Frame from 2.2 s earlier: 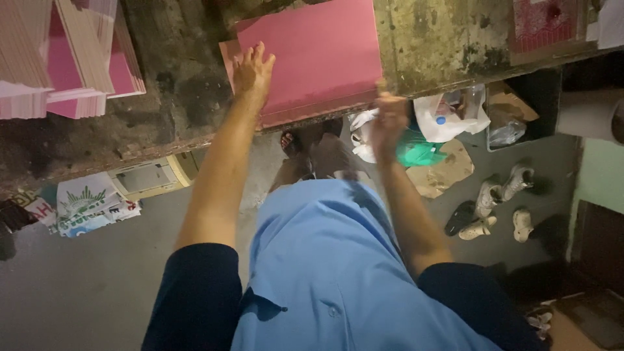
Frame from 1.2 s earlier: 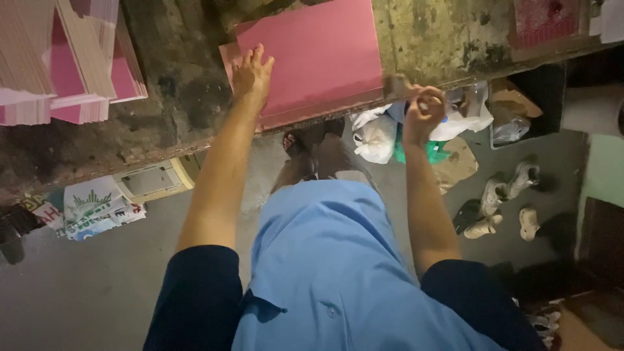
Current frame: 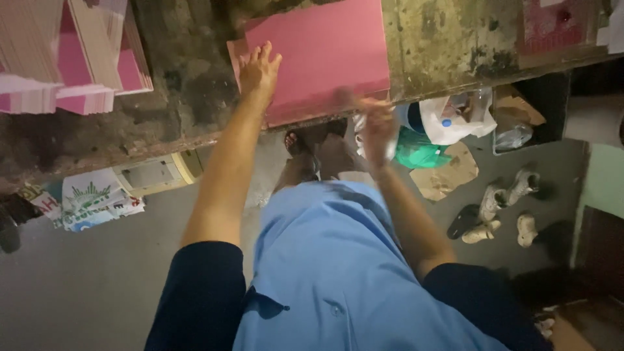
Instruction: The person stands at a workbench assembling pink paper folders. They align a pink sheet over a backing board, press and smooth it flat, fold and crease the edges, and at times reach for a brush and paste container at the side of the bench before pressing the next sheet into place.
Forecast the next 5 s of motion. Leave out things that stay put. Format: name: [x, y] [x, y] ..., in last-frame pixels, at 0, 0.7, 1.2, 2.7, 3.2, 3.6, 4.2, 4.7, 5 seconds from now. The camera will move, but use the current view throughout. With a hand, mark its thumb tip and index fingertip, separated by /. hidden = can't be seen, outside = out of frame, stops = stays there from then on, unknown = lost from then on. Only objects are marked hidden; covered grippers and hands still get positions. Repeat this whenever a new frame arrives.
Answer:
paste brush with yellow wooden handle: [363, 101] [361, 102] [291, 118] [342, 101] [295, 111] [373, 97] [443, 40] outside outside
left hand: [264, 86]/[276, 59] [262, 91]/[276, 58] [264, 79]/[275, 61] [264, 96]/[276, 59] [267, 89]/[277, 58] [268, 96]/[275, 62] [268, 83]/[275, 63] [272, 90]/[268, 68] [263, 102]/[262, 84]
right hand: [388, 121]/[386, 108] [353, 109]/[347, 116] [296, 123]/[305, 124] [370, 105]/[375, 101] [299, 105]/[306, 107] [382, 91]/[391, 91] [458, 37]/[465, 42] outside [403, 33]/[401, 36]

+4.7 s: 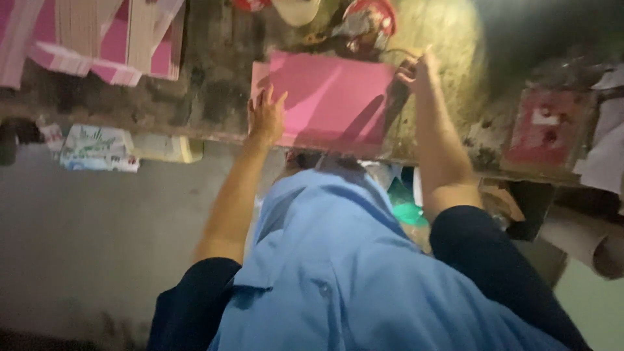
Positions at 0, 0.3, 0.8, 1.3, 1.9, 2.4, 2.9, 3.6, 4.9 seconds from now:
left hand: [282, 112]/[285, 93] [269, 120]/[274, 104] [265, 150]/[278, 127] [274, 153]/[285, 133] [275, 155]/[284, 135] [301, 153]/[309, 134] [327, 133]/[331, 118] [275, 160]/[263, 137] [278, 159]/[267, 138]
right hand: [429, 43]/[426, 52] [411, 104]/[408, 105] [370, 161]/[380, 151] [370, 163]/[382, 152] [376, 161]/[384, 153] [380, 160]/[384, 156] [382, 159]/[389, 148] [299, 130]/[303, 119] [299, 129]/[302, 124]

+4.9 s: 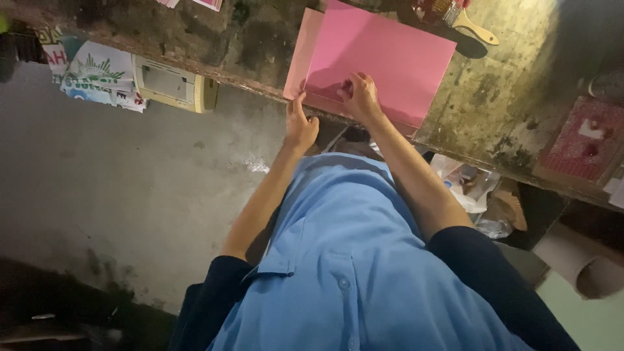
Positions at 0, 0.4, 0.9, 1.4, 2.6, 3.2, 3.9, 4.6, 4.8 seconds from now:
left hand: [311, 120]/[304, 96] [310, 108]/[299, 91] [321, 109]/[321, 84] [383, 117]/[406, 105] [424, 141]/[423, 133] [423, 136]/[422, 131] [417, 132]/[418, 129] [417, 132]/[421, 130] [420, 135]/[423, 130]
right hand: [339, 92]/[344, 87] [338, 91]/[343, 87] [384, 94]/[385, 84] [408, 147]/[421, 137] [417, 148]/[426, 138] stops

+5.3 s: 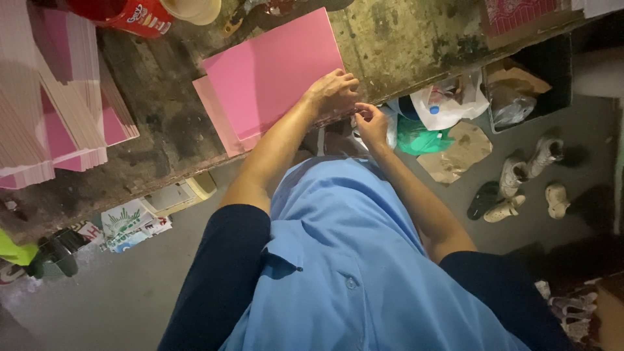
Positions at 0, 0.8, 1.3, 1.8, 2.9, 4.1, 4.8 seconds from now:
left hand: [353, 103]/[349, 99] [352, 104]/[354, 98] [352, 102]/[350, 97] [347, 100]/[345, 99] [346, 106]/[353, 99] [325, 107]/[327, 98] [300, 112]/[300, 101]
right hand: [354, 117]/[355, 105] [354, 112]/[354, 105] [358, 102]/[359, 96] [354, 102]/[362, 97] stops

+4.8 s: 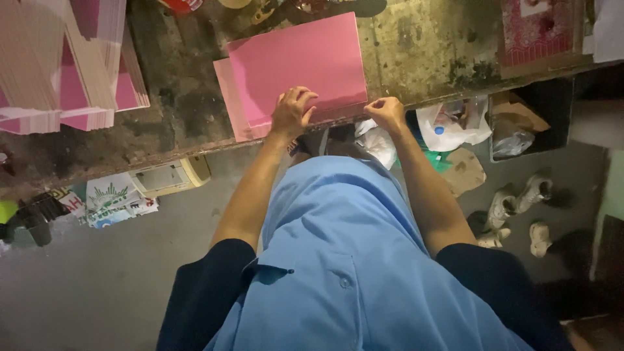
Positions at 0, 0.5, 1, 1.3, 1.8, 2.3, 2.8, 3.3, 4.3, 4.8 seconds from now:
left hand: [315, 109]/[317, 98] [312, 112]/[314, 103] [313, 115]/[313, 105] [312, 115]/[314, 104] [288, 83]/[292, 64] [257, 67]/[241, 38] [285, 101]/[286, 94] [250, 68]/[222, 45] [274, 95]/[273, 83] [274, 96]/[276, 73]
right hand: [367, 109]/[369, 110] [363, 108]/[368, 110] [362, 111]/[367, 113] [362, 107]/[366, 114] [363, 95]/[365, 93] [297, 83]/[301, 80] [289, 54]/[301, 66] [297, 69]/[303, 71] [288, 65]/[303, 70] [291, 68]/[301, 71]

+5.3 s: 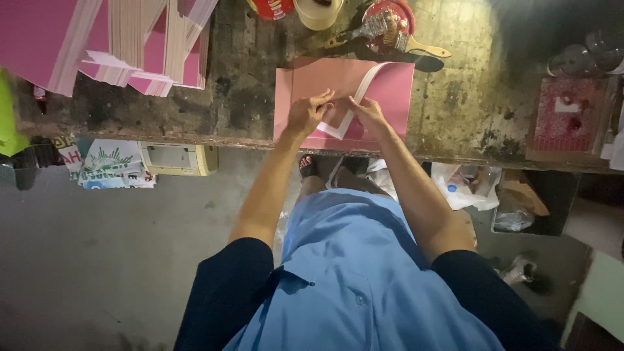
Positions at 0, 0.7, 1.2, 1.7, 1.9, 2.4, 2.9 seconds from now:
left hand: [331, 104]/[336, 95] [310, 88]/[303, 83] [300, 96]/[305, 84] [326, 98]/[318, 78] [328, 97]/[329, 95] [349, 114]/[333, 91] [353, 90]/[341, 74]
right hand: [347, 98]/[350, 102] [349, 101]/[351, 104] [349, 101]/[353, 103] [350, 100]/[353, 102] [348, 101]/[351, 103] [359, 91]/[349, 100] [354, 107]/[351, 102]

